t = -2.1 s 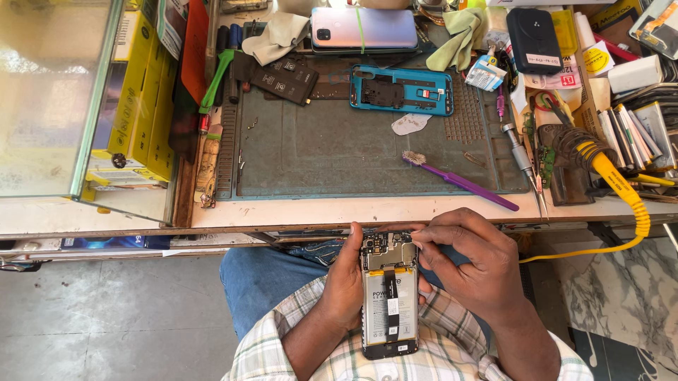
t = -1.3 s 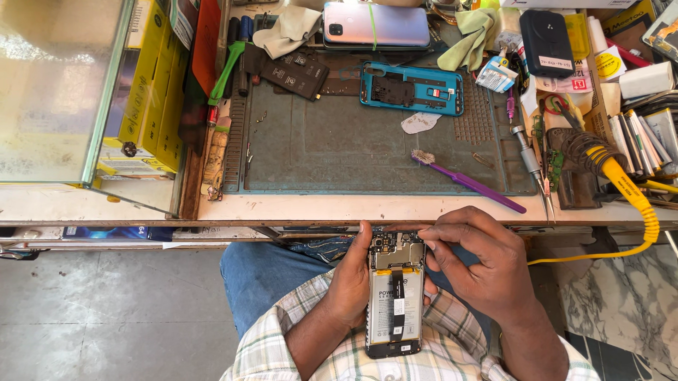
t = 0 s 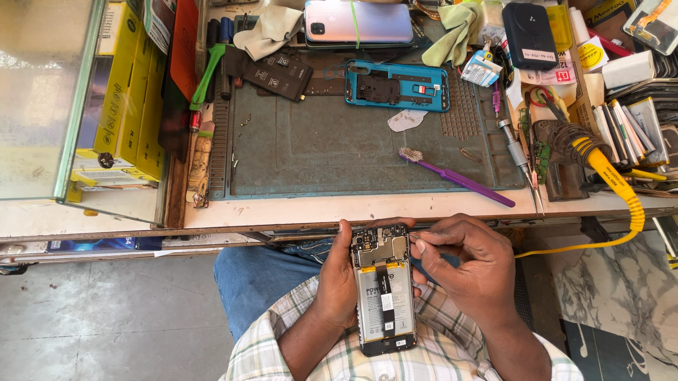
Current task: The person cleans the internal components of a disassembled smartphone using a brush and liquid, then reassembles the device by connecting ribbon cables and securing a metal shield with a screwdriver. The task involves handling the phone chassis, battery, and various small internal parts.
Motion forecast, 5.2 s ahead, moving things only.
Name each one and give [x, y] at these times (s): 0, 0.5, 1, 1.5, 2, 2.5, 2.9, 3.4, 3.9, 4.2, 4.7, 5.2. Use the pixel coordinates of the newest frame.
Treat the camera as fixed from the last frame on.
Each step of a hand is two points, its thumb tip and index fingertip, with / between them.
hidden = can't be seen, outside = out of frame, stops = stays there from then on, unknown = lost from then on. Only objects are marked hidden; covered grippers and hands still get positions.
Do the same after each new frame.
phone motherboard: [380, 247] [384, 246] [386, 251] [384, 250] [378, 251] [381, 248] [386, 249] [384, 252] [393, 281] [394, 293] [391, 294] [381, 276]
small thin flex cable: hidden hidden hidden [419, 239] [465, 155] [476, 148] stops
left hand: [341, 221]/[408, 223] [344, 221]/[407, 223] [346, 224]/[414, 231] [346, 222]/[416, 230] [333, 222]/[410, 231] [330, 222]/[412, 243] [337, 223]/[413, 237] [331, 221]/[413, 224] [323, 223]/[420, 229] [316, 237]/[420, 240] [311, 236]/[418, 238] [311, 224]/[404, 223]
right hand: [422, 246]/[422, 238] [412, 249]/[421, 242] [431, 246]/[428, 237] [433, 248]/[431, 240] [483, 170]/[483, 156] [417, 263]/[413, 217] [407, 272]/[406, 220] [422, 258]/[420, 241] [425, 297]/[432, 282] [425, 307]/[432, 294] [423, 302]/[429, 294] [418, 276]/[423, 267]

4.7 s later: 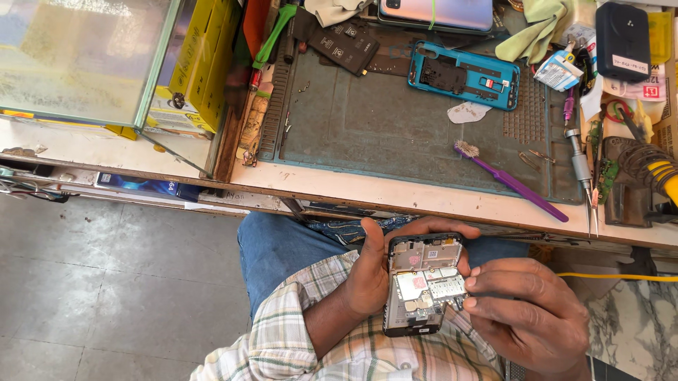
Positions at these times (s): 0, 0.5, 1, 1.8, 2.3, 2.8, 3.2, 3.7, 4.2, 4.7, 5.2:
opened smartphone chassis with battery: [421, 285] [414, 281] [416, 284] [413, 272] [400, 238] [391, 221] [384, 198] [388, 157] [383, 130] [380, 131] [391, 133]
phone motherboard: [430, 289] [420, 269] [424, 245] [445, 243] [414, 256] [404, 235] [408, 213] [417, 159] [407, 126] [406, 124] [416, 124]
purple toothbrush: [511, 182] [511, 182] [511, 182] [511, 182] [511, 182] [511, 182] [511, 182] [511, 182] [511, 182] [511, 182] [524, 170]
left hand: [359, 217]/[467, 237] [354, 204]/[451, 219] [375, 217]/[448, 223] [380, 212]/[443, 213] [348, 183]/[410, 171] [328, 168]/[385, 150] [306, 167]/[359, 132] [362, 177]/[358, 123] [338, 174]/[326, 103] [339, 173]/[327, 104] [345, 173]/[336, 107]
right hand: [463, 303]/[474, 296] [460, 275]/[469, 268] [461, 260]/[466, 245] [487, 260]/[491, 249] [443, 269]/[454, 263] [448, 248]/[438, 236] [393, 269]/[439, 185] [420, 206]/[448, 123] [417, 166]/[417, 79] [467, 163]/[480, 86] [499, 175]/[504, 157]

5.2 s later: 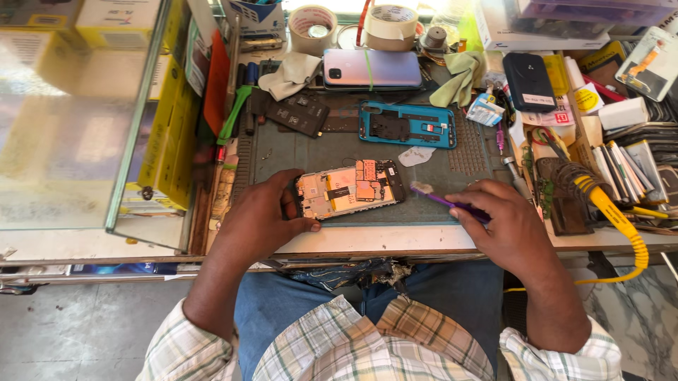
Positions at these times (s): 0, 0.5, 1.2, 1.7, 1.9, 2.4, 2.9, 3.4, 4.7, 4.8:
purple toothbrush: [466, 210] [465, 208] [511, 253] [571, 313] [610, 351] [431, 339] [439, 321] [394, 351] [355, 348] [355, 345]
clear spray bottle: hidden hidden outside outside [503, 302] [366, 337] [356, 334] [317, 337] [274, 340] [277, 341]
left hand: [315, 231]/[300, 172] [321, 240]/[303, 184] [324, 228]/[291, 168] [308, 198]/[293, 170] [406, 352]/[386, 255] [377, 327]/[375, 247] [378, 308]/[370, 259] [329, 329]/[324, 298] [286, 341]/[263, 321] [285, 341]/[261, 311]
right hand: [452, 213]/[453, 197] [462, 209]/[459, 197] outside [471, 247]/[500, 207] [429, 341]/[446, 286] [381, 332]/[379, 280] [410, 305]/[410, 287] [361, 335]/[358, 310] [304, 352]/[308, 327] [306, 352]/[309, 327]

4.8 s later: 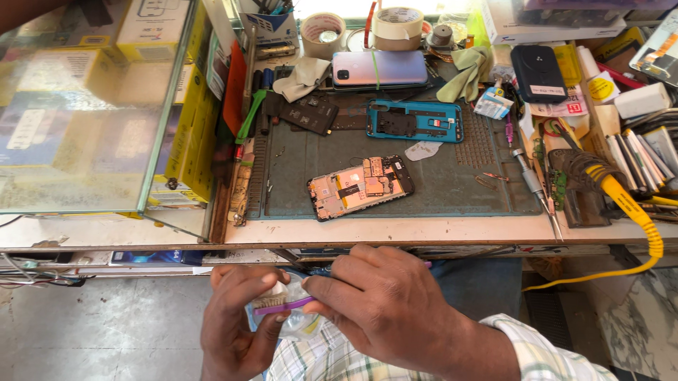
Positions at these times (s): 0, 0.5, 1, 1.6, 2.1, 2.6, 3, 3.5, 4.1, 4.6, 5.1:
phone motherboard: [379, 177] [379, 177] [379, 177] [379, 177] [379, 177] [385, 165] [383, 164] [382, 164] stops
purple toothbrush: [341, 289] [371, 276] [446, 236] [434, 217] [406, 187] [401, 178] [394, 183] [395, 184] [400, 176] [398, 176] [395, 179]
clear spray bottle: [286, 307] [241, 298] [55, 127] [59, 115] stops
left hand: [293, 308]/[271, 277] [249, 301]/[226, 272] [104, 254]/[58, 224] [169, 216]/[118, 163] [339, 220]/[304, 166] [339, 214]/[308, 167] stops
right hand: [309, 313]/[312, 291] [352, 287]/[354, 262] [425, 240]/[429, 222] [416, 215]/[409, 211] [387, 202]/[379, 189] [379, 198]/[364, 189] stops

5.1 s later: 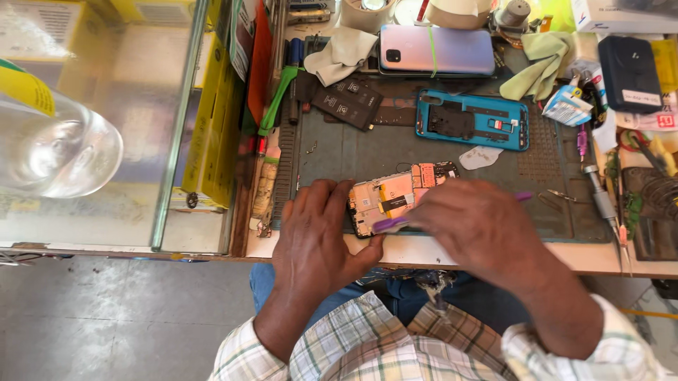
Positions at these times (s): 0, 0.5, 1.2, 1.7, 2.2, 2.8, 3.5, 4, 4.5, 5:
phone motherboard: [428, 180] [430, 180] [429, 181] [428, 180] [428, 182] [431, 182] [436, 195] [432, 194] [434, 200] [432, 214]
purple toothbrush: [452, 211] [457, 210] [452, 214] [449, 216] [450, 217] [455, 214] [524, 232] [524, 231] [520, 235] [516, 238]
left hand: [379, 239]/[346, 181] [380, 238]/[347, 180] [380, 238]/[347, 180] [378, 239]/[347, 181] [380, 240]/[345, 182] [378, 240]/[346, 181] [398, 241]/[375, 171] [415, 224]/[417, 162] [417, 224]/[417, 174] [414, 244]/[415, 190]
right hand: [427, 229]/[416, 218] [428, 228]/[419, 218] [430, 228]/[422, 215] [429, 230]/[419, 218] [429, 234]/[419, 221] [432, 226]/[424, 212] [505, 231]/[510, 216] [506, 228]/[514, 216] [504, 230]/[511, 219] [497, 234]/[504, 224]

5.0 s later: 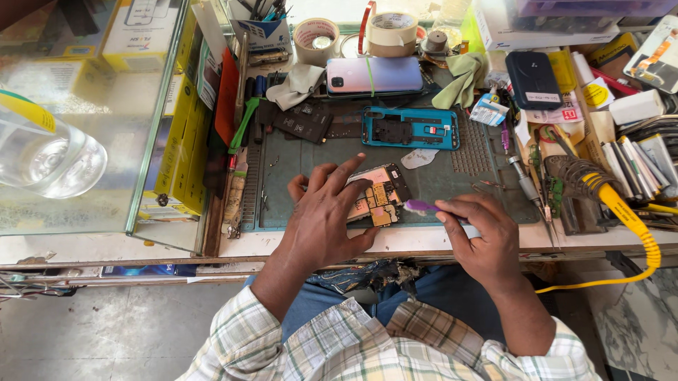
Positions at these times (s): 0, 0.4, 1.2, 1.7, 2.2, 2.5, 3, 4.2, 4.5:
purple toothbrush: [453, 215] [443, 229] [455, 231] [441, 229] [444, 227] [451, 225] [438, 223] stops
left hand: [370, 233]/[364, 186] [369, 236]/[367, 185] [381, 221]/[368, 191] stops
right hand: [439, 215]/[441, 204] [420, 234]/[418, 225] [423, 235]/[421, 230] [420, 235]/[416, 226] [419, 236]/[416, 228] [428, 235]/[419, 229] [426, 234]/[421, 232] [417, 234]/[417, 230] [417, 234]/[415, 228]

